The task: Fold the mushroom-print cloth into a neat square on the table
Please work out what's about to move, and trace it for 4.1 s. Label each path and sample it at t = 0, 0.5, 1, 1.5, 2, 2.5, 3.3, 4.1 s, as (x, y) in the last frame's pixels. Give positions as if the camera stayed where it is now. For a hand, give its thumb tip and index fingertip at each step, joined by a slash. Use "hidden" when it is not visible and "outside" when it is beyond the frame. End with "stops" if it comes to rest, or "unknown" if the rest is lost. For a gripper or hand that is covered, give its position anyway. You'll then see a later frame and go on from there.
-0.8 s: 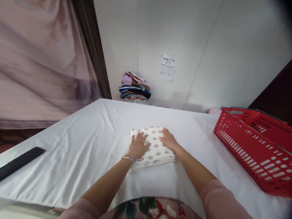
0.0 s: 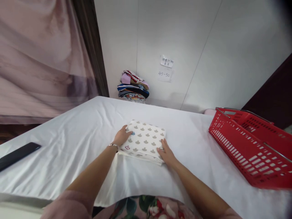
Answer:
left hand: (132, 132)/(128, 127) (130, 138)/(128, 132) (118, 150)/(120, 147) (129, 153)/(133, 151) (129, 153)/(133, 151) (132, 156)/(135, 151) (136, 157)/(138, 152) (133, 154)/(139, 152)
right hand: (158, 147)/(162, 139) (145, 162)/(145, 147) (147, 157)/(143, 155) (145, 156)/(142, 157) (144, 156)/(142, 158) (144, 157)/(141, 156) stops

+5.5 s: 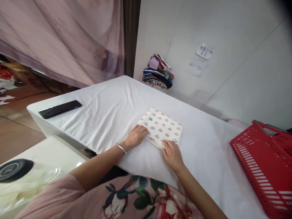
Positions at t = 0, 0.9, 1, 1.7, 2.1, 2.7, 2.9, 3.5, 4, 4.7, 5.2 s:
left hand: (144, 133)/(150, 133) (138, 132)/(144, 130) (137, 131)/(143, 130) (136, 131)/(142, 130) (144, 139)/(151, 137) (133, 131)/(137, 128) (132, 129)/(132, 126) (134, 128)/(136, 127) (133, 128)/(135, 127) (140, 123)/(138, 122) (141, 119)/(139, 117)
right hand: (164, 148)/(161, 142) (166, 151)/(159, 143) (164, 149)/(158, 142) (156, 144)/(152, 139) (156, 145)/(152, 140) (166, 155)/(164, 147) (166, 150)/(163, 143) (163, 151)/(161, 143) (164, 151)/(161, 144) (178, 136)/(180, 132) (177, 131)/(183, 128)

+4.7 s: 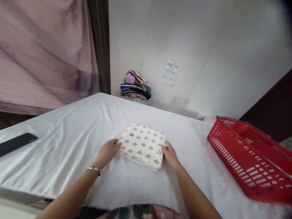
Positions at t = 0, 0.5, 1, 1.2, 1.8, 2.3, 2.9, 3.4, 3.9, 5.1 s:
cream mushroom-print cloth: (142, 145) (142, 145) (143, 147) (144, 147) (147, 141) (146, 141) (143, 142) (144, 142) (143, 141) (144, 138)
left hand: (120, 142)/(119, 141) (122, 138)/(120, 136) (126, 136)/(123, 139) (127, 138)/(123, 141) (130, 137)/(126, 137) (129, 142)/(127, 141) (127, 140)/(128, 145) stops
right hand: (163, 146)/(164, 141) (161, 141)/(167, 136) (160, 136)/(165, 132) (158, 136)/(163, 131) (159, 130)/(159, 124) (145, 132)/(142, 130) (131, 126)/(134, 125) (132, 128)/(131, 126) (132, 120)/(132, 120) (167, 156)/(167, 149)

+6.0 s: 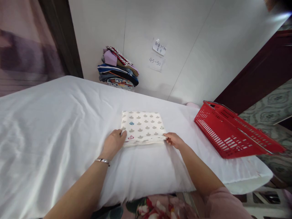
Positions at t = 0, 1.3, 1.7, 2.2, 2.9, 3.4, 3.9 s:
left hand: (125, 133)/(122, 139) (125, 132)/(122, 139) (124, 131)/(122, 128) (136, 139)/(137, 139) (136, 140)/(137, 139) (136, 139)/(136, 142) (137, 141)/(136, 143)
right hand: (163, 134)/(166, 137) (161, 136)/(164, 140) (163, 134)/(163, 132) (162, 138)/(158, 137) (157, 139)/(154, 137) (156, 139)/(153, 139) (154, 139)/(149, 139)

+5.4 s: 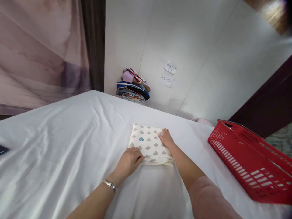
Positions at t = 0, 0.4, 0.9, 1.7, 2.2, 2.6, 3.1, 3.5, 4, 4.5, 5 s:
cream mushroom-print cloth: (151, 144) (151, 145) (149, 145) (148, 147) (151, 146) (150, 147) (149, 146) (149, 146) (149, 143) (151, 149) (152, 152)
left hand: (144, 156)/(141, 161) (142, 150)/(142, 152) (145, 132)/(142, 126) (150, 131)/(146, 125) (153, 135)/(150, 128) (152, 135)/(149, 128) (149, 135)/(148, 128) (144, 132)/(142, 126) (139, 130)/(134, 126) (131, 129)/(123, 128) (136, 133)/(127, 128)
right hand: (159, 134)/(163, 129) (158, 134)/(162, 130) (158, 135)/(161, 130) (151, 134)/(154, 128) (155, 134)/(157, 128) (156, 133)/(157, 128) (151, 134)/(150, 128) (151, 133)/(151, 128) (161, 134)/(163, 134) (163, 139)/(164, 142) (165, 147)/(167, 150)

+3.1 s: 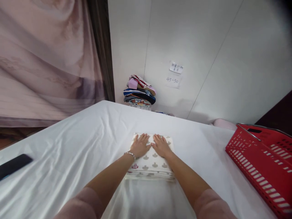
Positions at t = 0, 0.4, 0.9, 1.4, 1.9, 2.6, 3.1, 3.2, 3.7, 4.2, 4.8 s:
cream mushroom-print cloth: (151, 156) (151, 157) (151, 153) (153, 160) (153, 163) (151, 166) stops
left hand: (150, 144)/(150, 136) (145, 141)/(144, 134) (139, 139)/(135, 134) (132, 138)/(125, 136) (136, 143)/(128, 137) (134, 165)/(130, 164) (133, 167)/(131, 166) stops
right hand: (152, 143)/(153, 136) (153, 142)/(154, 135) (164, 142)/(167, 142) (166, 148)/(168, 152) (167, 158)/(171, 161) (140, 138)/(140, 141) (138, 139)/(138, 139) (138, 139)/(138, 139) (136, 139)/(137, 138) (137, 139)/(137, 136) (137, 137)/(136, 139)

